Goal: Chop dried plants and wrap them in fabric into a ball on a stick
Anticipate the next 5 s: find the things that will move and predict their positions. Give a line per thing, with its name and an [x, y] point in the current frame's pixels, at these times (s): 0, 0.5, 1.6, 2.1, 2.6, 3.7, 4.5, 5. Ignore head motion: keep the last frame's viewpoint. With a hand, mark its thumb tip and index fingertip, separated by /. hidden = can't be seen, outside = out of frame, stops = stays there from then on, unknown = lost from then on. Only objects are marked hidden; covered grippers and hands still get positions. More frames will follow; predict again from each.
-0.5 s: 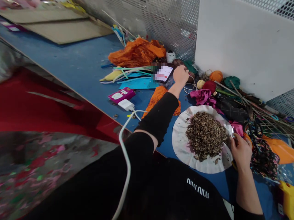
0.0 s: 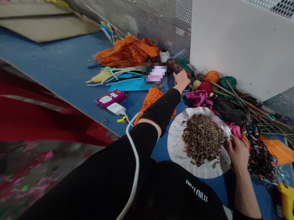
pink and gold brocade cloth: hidden [208, 98] [212, 136] [215, 140] [218, 139] [215, 131] [201, 110] [189, 103]
ball-shaped clump of dried plants: hidden [211, 96] [211, 131] [211, 129] [210, 125] [222, 135] [219, 137] [214, 137]
scissors with red and yellow handles: [231, 140] [236, 150] [238, 169] stops
left hand: [190, 79]/[186, 73] [210, 105]/[208, 96] [218, 130]/[216, 126] [211, 118]/[212, 122] [206, 116]/[211, 116] [217, 126]/[218, 129] [192, 100]/[194, 100] unknown
right hand: [228, 139]/[229, 136] [235, 137]/[240, 131] [218, 136]/[218, 130] [226, 135]/[221, 134] [221, 135]/[220, 137] [213, 138]/[225, 126] [211, 139]/[220, 127] [206, 141]/[215, 127]

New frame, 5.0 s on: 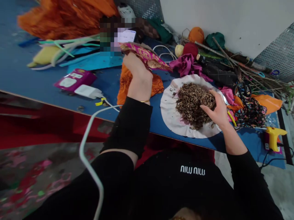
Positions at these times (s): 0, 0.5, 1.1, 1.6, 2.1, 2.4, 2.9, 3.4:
pink and gold brocade cloth: [173, 65] [159, 60] [161, 70] stops
ball-shaped clump of dried plants: [208, 100] [208, 101] [208, 101] [204, 98] [202, 95] [193, 88] [186, 78] [194, 86]
right hand: [200, 106]/[208, 91] [202, 104]/[207, 92] [200, 106]/[207, 90] [206, 101]/[205, 93] [215, 96]/[213, 91] [208, 99]/[211, 91] [207, 101]/[209, 93] [204, 101]/[207, 95]

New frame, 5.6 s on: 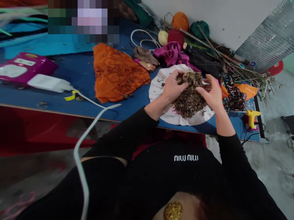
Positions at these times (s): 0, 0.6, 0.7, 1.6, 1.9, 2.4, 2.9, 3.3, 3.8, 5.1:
ball-shaped clump of dried plants: [192, 81] [190, 85] [190, 85] [183, 81] [184, 83] [184, 82] [171, 71] [176, 75] [181, 80] [184, 84]
scissors with red and yellow handles: [215, 100] [215, 100] [215, 100] [215, 100] [215, 100] [215, 100] [215, 100] [216, 102] [217, 102] [266, 95]
right hand: [199, 86]/[206, 74] [191, 86]/[191, 80] [192, 86]/[192, 80] [206, 100]/[207, 93] [211, 97]/[208, 93] [208, 101]/[207, 94] [190, 100]/[193, 90] [216, 111]/[217, 104] [214, 111]/[217, 100] [252, 101]/[254, 85]

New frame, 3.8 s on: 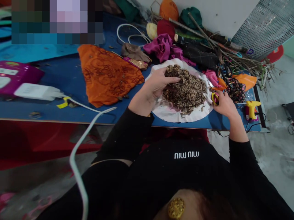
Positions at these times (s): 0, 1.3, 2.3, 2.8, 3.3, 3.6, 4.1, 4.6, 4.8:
ball-shaped clump of dried plants: [175, 75] [179, 78] [178, 78] [178, 79] [178, 78] [179, 79] [178, 80] stops
scissors with red and yellow handles: [215, 95] [266, 83] [283, 76] [264, 80] [239, 85] [210, 99] [202, 93] stops
black floral cloth: [236, 90] [237, 89] [243, 82] [238, 80] stops
left hand: [179, 80]/[178, 71] [183, 84]/[182, 76] [184, 84]/[181, 76] [184, 85]/[182, 77] [184, 83]/[182, 74] [185, 83]/[183, 78] [183, 86]/[182, 83] [181, 88]/[182, 86] [182, 87]/[182, 86]
right hand: [213, 104]/[216, 93] [251, 91]/[253, 73] outside unknown

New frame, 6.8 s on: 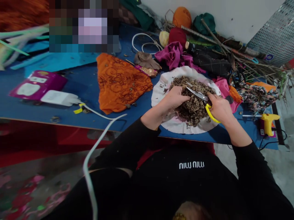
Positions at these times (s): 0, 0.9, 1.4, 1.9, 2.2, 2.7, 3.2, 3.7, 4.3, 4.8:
scissors with red and yellow handles: [207, 103] [218, 96] [246, 96] [258, 81] [252, 79] stops
dark metal shears: [235, 75] [235, 75] [235, 75] [235, 75] [235, 75] [237, 68] [249, 75] [221, 102] [209, 100] [207, 102]
left hand: [191, 99]/[192, 97] [193, 98]/[192, 95] [195, 99]/[194, 95] [195, 99]/[193, 95] [194, 98]/[191, 94] [195, 97]/[192, 95] [196, 98]/[194, 93] [191, 94]/[194, 87] [192, 95]/[194, 92] [190, 96]/[194, 92]
right hand: [210, 104]/[206, 94] [213, 99]/[218, 90] [234, 98]/[246, 88] [251, 76]/[259, 81] [250, 81]/[254, 78] [234, 82]/[239, 70] [242, 71]/[242, 72] [213, 110]/[214, 92] [203, 111]/[207, 96] [209, 107]/[207, 97]

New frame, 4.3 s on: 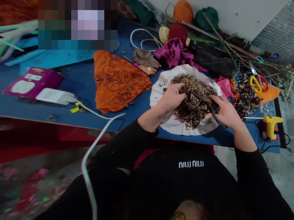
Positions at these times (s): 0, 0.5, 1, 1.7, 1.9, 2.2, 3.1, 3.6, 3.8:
right hand: [203, 112]/[208, 97] [210, 108]/[208, 97] [209, 107]/[207, 97] [208, 107]/[206, 96] [208, 107]/[206, 95] [209, 106]/[206, 96] stops

